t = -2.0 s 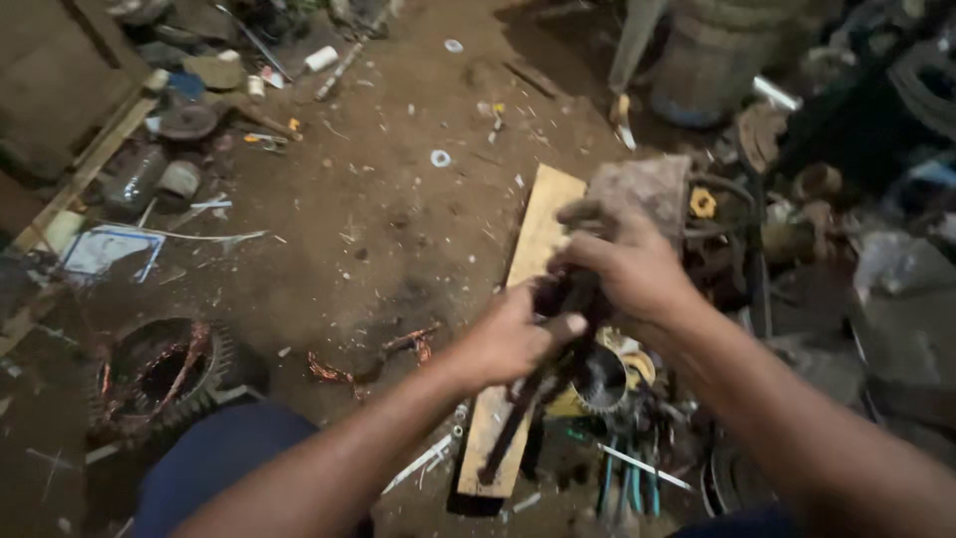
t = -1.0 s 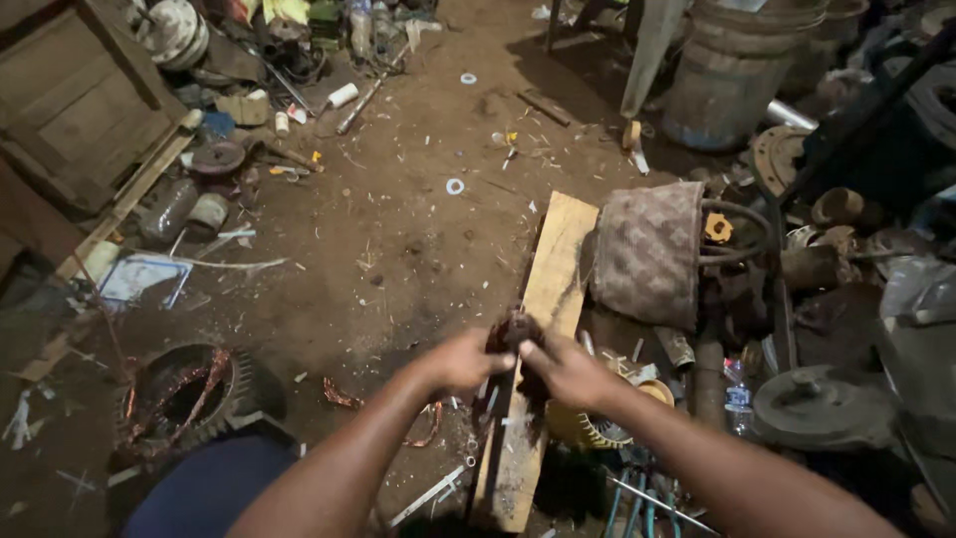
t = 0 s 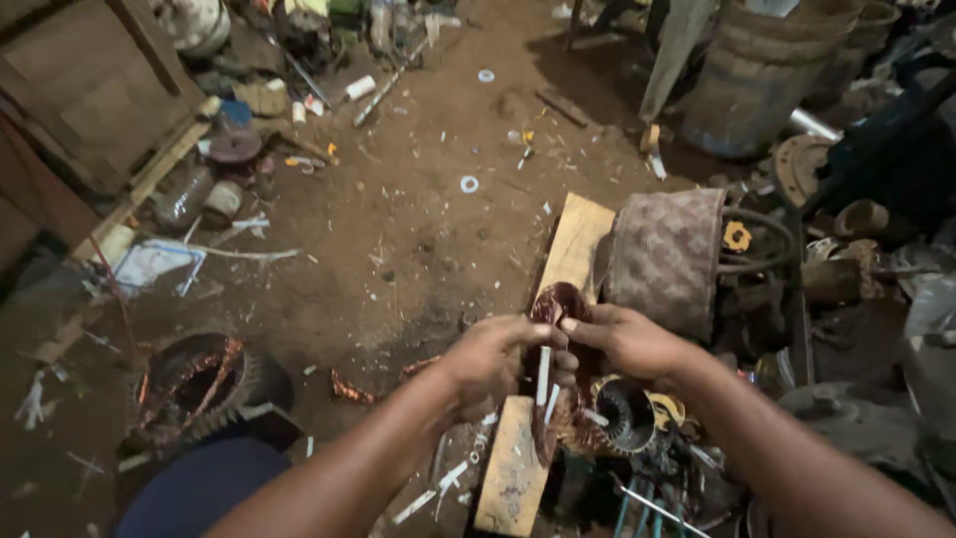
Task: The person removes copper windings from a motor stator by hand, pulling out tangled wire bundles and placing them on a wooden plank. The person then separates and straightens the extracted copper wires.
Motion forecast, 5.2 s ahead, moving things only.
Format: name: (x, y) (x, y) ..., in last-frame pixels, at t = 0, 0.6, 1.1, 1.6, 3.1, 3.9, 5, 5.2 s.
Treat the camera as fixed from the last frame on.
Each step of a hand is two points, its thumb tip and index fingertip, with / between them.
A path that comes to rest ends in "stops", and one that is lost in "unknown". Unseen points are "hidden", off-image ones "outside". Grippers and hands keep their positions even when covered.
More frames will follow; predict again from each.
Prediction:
copper wire bundle: (568, 351) (531, 352) (533, 364) (552, 377) (806, 347) (689, 291) (570, 289) (555, 275)
copper wire coil: (550, 336) (522, 344) (523, 356) (518, 378) (554, 325) stops
left hand: (545, 334)/(566, 340) (534, 351)/(544, 341) (538, 354)/(544, 352) (538, 352)/(542, 353) (555, 336)/(556, 335) (654, 241)/(663, 281) (552, 268)/(519, 303) (524, 249)/(498, 275)
right hand: (567, 325)/(559, 344) (570, 364)/(572, 360) (541, 386)/(554, 386) (558, 380)/(541, 356) (853, 417)/(832, 381) (716, 344)/(699, 319) (597, 333)/(602, 341) (597, 319)/(604, 323)

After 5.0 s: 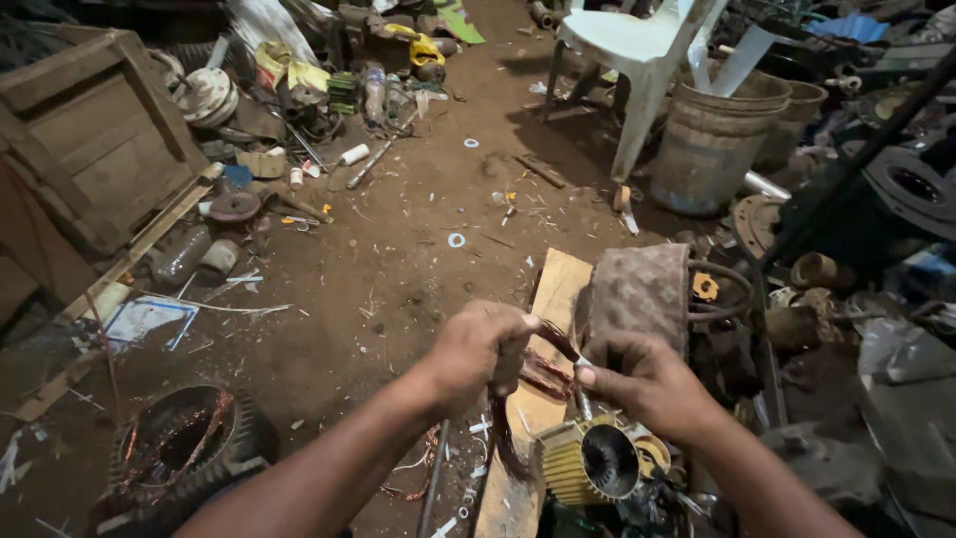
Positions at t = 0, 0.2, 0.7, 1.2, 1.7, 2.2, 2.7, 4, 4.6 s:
copper wire bundle: (550, 335) (536, 323) (467, 281) (502, 313) (516, 368) (555, 360) (547, 443) (560, 444) (548, 492)
left hand: (532, 316)/(503, 348) (507, 298)/(484, 323) (429, 260)/(421, 281) (482, 293)/(453, 319) (485, 357)/(466, 377) (491, 384)/(474, 422) (508, 439)/(498, 430) (532, 514)/(557, 501) (528, 497)/(543, 507)
right hand: (577, 377)/(582, 384) (577, 364)/(584, 368) (609, 378)/(615, 360) (564, 351)/(545, 346) (583, 394)/(590, 408) (683, 375)/(687, 370) (608, 431)/(584, 400) (551, 464)/(543, 455) (592, 503)/(593, 516)

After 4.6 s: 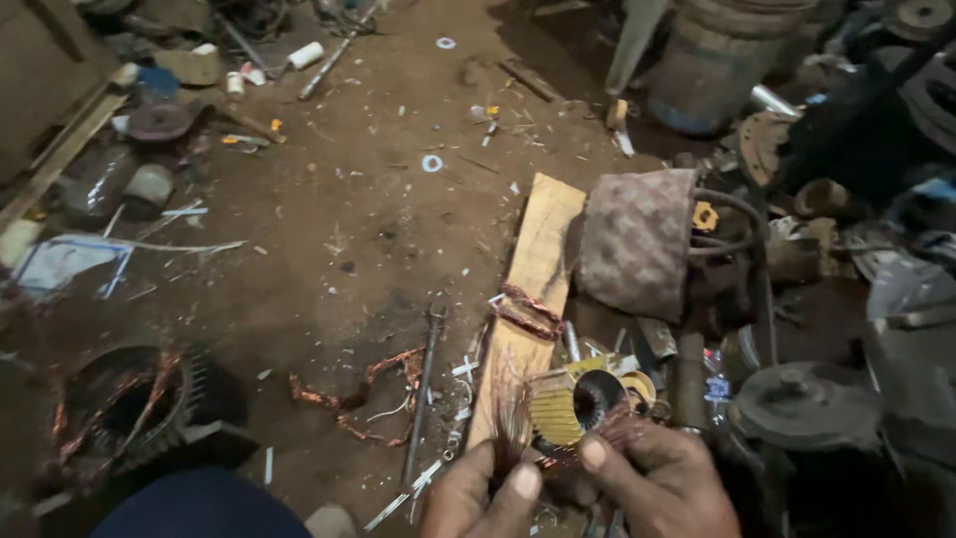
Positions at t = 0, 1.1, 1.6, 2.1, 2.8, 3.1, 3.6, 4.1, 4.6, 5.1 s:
copper wire bundle: (541, 448) (578, 474) (479, 470) (495, 504) (527, 498) (534, 508) (537, 517) (536, 515) (549, 520) (541, 515)
left hand: (521, 458)/(535, 465) (570, 524)/(593, 501) outside outside outside/(565, 505) outside/(584, 512) outside/(571, 514) outside/(577, 511) outside/(592, 520) outside/(583, 518)
right hand: (587, 458)/(586, 468) (615, 484)/(604, 459) (604, 490)/(592, 468) outside/(589, 505) outside outside outside outside outside outside

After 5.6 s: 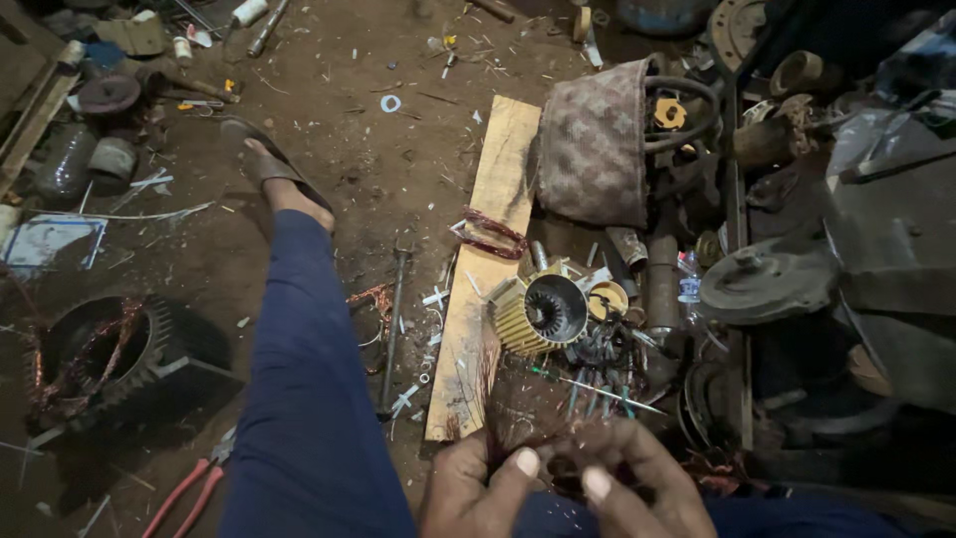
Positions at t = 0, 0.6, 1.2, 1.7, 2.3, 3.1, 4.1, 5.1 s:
copper wire bundle: (500, 426) (500, 429) (474, 401) (497, 414) (489, 411) (502, 425) stops
left hand: (527, 458)/(547, 437) (533, 456)/(549, 433) (492, 422)/(494, 424) (520, 438)/(532, 431) (518, 431)/(531, 441) (528, 449)/(542, 436) (529, 447)/(543, 425) (536, 460)/(556, 429)
right hand: (590, 482)/(587, 450) (608, 461)/(593, 448) (581, 478)/(572, 468) (600, 473)/(595, 460) (569, 504)/(568, 493) (626, 465)/(613, 456) (649, 483)/(643, 436) (589, 500)/(587, 482)

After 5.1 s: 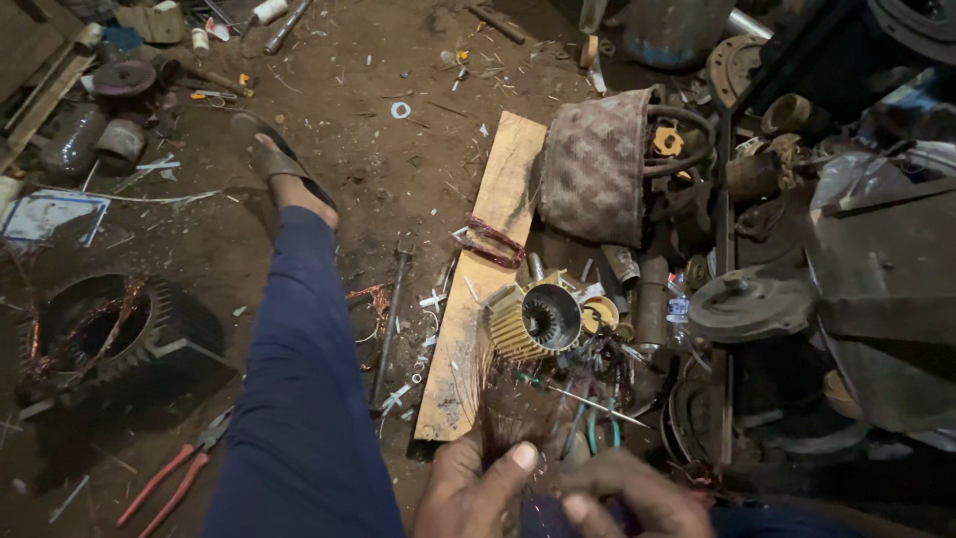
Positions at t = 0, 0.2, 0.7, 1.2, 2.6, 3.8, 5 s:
copper wire bundle: (496, 421) (495, 424) (476, 415) (487, 421) (481, 416) (481, 416) (514, 441)
left hand: (527, 457)/(547, 430) (529, 459)/(549, 435) (507, 437)/(519, 433) (512, 441)/(520, 439) (509, 435)/(524, 436) (513, 441)/(526, 435) (534, 461)/(548, 437)
right hand: (574, 501)/(573, 484) (598, 487)/(587, 471) (582, 484)/(579, 483) (605, 469)/(596, 460) (618, 498)/(624, 433) (609, 496)/(609, 435) (630, 454)/(591, 447)

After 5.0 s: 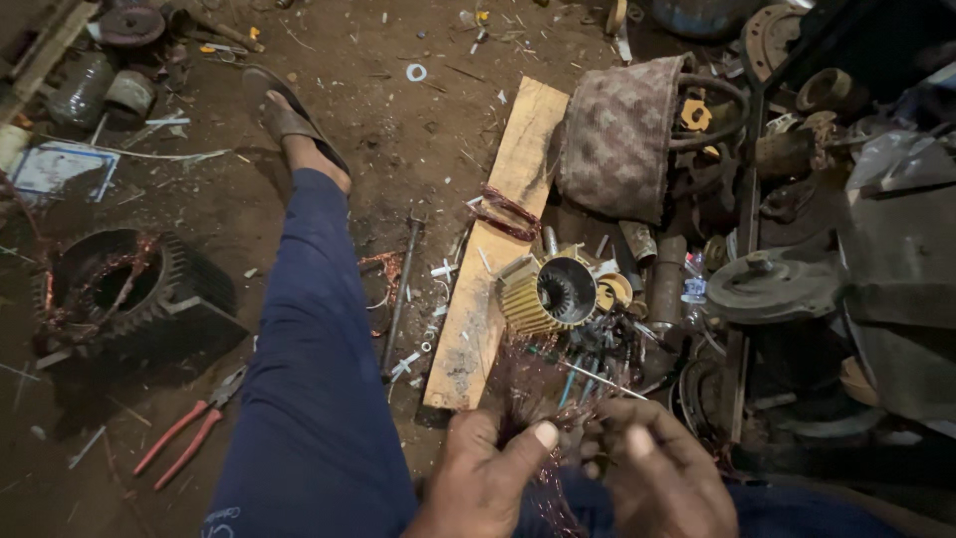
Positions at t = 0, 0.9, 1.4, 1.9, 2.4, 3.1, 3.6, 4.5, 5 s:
copper wire bundle: (526, 411) (521, 420) (506, 405) (498, 397) (487, 389) (493, 392) (491, 388) stops
left hand: (547, 431)/(561, 409) (549, 440)/(568, 440) (543, 421)/(551, 418) (532, 418)/(547, 409) (515, 400)/(524, 405) (520, 405)/(527, 407) (514, 401)/(522, 402) (511, 393)/(518, 396) (512, 394)/(519, 392)
right hand: (643, 429)/(603, 421) (628, 462)/(603, 448) (581, 456)/(582, 447) (604, 470)/(581, 456) (589, 453)/(578, 445) (607, 469)/(592, 458) (646, 455)/(631, 417) (654, 461)/(636, 428) (642, 466)/(616, 422)

